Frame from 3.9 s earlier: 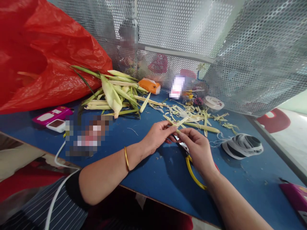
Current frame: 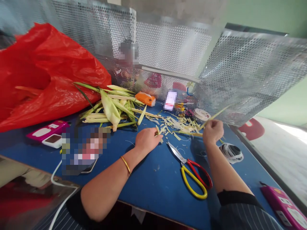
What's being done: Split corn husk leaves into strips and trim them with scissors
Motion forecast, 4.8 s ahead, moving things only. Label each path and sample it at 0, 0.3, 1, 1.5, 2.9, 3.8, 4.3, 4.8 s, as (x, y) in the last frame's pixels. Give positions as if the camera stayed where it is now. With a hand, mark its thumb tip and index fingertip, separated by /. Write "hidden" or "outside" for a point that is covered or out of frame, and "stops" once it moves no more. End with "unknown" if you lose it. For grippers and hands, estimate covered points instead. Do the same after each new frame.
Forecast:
scissors with red and yellow handles: (187, 165) (187, 165) (187, 165) (187, 165) (187, 165) (186, 165) (200, 165) (192, 164)
long pale corn husk strip: (213, 118) (218, 118) (192, 133) (192, 140) (182, 139) (160, 143) (165, 136) (172, 140)
left hand: (161, 135)/(158, 136) (157, 130)/(155, 132) (179, 142)/(178, 147) (178, 145)/(177, 148) (172, 132)/(171, 136) (169, 133)/(169, 134) (170, 133)/(171, 138) (174, 140)/(173, 145)
right hand: (209, 123)/(208, 122) (212, 118)/(212, 121) (185, 136)/(185, 138) (179, 139)/(179, 142) (181, 139)/(180, 139) (196, 177)/(189, 159) (193, 171)/(190, 156) (184, 168)/(183, 155)

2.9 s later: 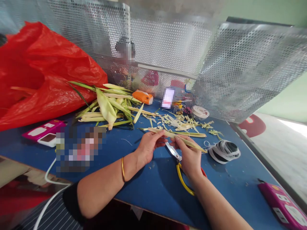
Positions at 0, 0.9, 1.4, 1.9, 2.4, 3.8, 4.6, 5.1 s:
scissors with red and yellow handles: (180, 163) (181, 162) (193, 163) (186, 161) (186, 161) (186, 156) (198, 181) (182, 142)
long pale corn husk strip: (177, 137) (154, 141) (160, 134) (167, 138) (167, 138) (162, 129) (157, 122) (156, 120)
left hand: (166, 130)/(166, 134) (164, 131)/(163, 132) (164, 131)/(166, 135) (168, 138)/(169, 143) (168, 139)/(168, 143) (160, 129)/(157, 130) (155, 123)/(156, 128) (155, 122)/(155, 127)
right hand: (175, 137)/(174, 137) (192, 175)/(185, 157) (187, 169)/(186, 154) (178, 166)/(178, 152) (178, 163)/(179, 153) (179, 159)/(179, 151) (193, 184)/(189, 171) (178, 144)/(179, 139)

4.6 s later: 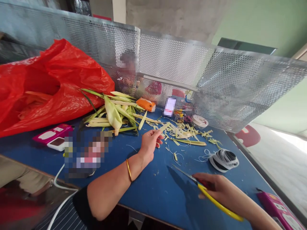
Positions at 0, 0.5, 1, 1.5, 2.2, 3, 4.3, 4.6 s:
scissors with red and yellow handles: (201, 187) (185, 149) (187, 152) (203, 165) stops
long pale corn husk strip: (162, 129) (161, 128) (166, 134) (174, 140) (179, 150) (167, 135) (173, 134) (174, 134)
left hand: (161, 130)/(162, 134) (160, 129)/(161, 134) (165, 135)/(166, 138) (176, 144)/(173, 146) (182, 160)/(180, 157) (175, 144)/(170, 146) (174, 144)/(172, 144) (174, 143)/(173, 144)
right hand: (197, 190)/(192, 178) (181, 151)/(182, 146) (185, 152)/(185, 149) (177, 140)/(176, 145) (180, 139)/(179, 144) (171, 146)/(176, 147) (175, 145)/(175, 149) (174, 144)/(176, 146)

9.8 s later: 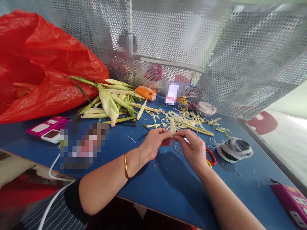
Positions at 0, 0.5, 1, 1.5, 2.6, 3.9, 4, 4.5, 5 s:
right hand: (178, 135)/(175, 139) (177, 135)/(179, 134) (177, 135)/(176, 136) (177, 135)/(178, 136) (177, 135)/(177, 137) (177, 134)/(177, 138) (178, 134)/(178, 135) (177, 135)/(177, 132) (176, 135)/(176, 136)

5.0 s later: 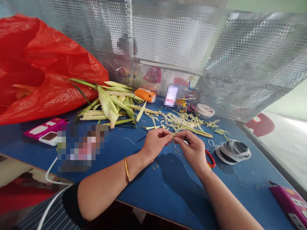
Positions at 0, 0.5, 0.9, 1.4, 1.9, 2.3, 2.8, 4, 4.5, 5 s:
scissors with red and yellow handles: (209, 159) (209, 159) (209, 159) (209, 159) (209, 159) (209, 159) (191, 147) (187, 149) stops
long pale corn husk strip: (173, 135) (175, 137) (175, 136) (173, 139) (175, 138) (175, 139) (172, 132) (168, 127) stops
left hand: (175, 136)/(174, 137) (176, 138)/(177, 139) (175, 136)/(175, 137) (174, 137)/(175, 138) (174, 137)/(175, 138) (175, 139)/(174, 138) (171, 132)/(170, 133) (169, 128)/(167, 128) stops
right hand: (175, 137)/(176, 139) (176, 135)/(178, 133) (174, 136)/(174, 134) (175, 137)/(176, 140) (175, 137)/(177, 139) (176, 135)/(177, 138) (200, 155)/(194, 147) (177, 152)/(177, 140) stops

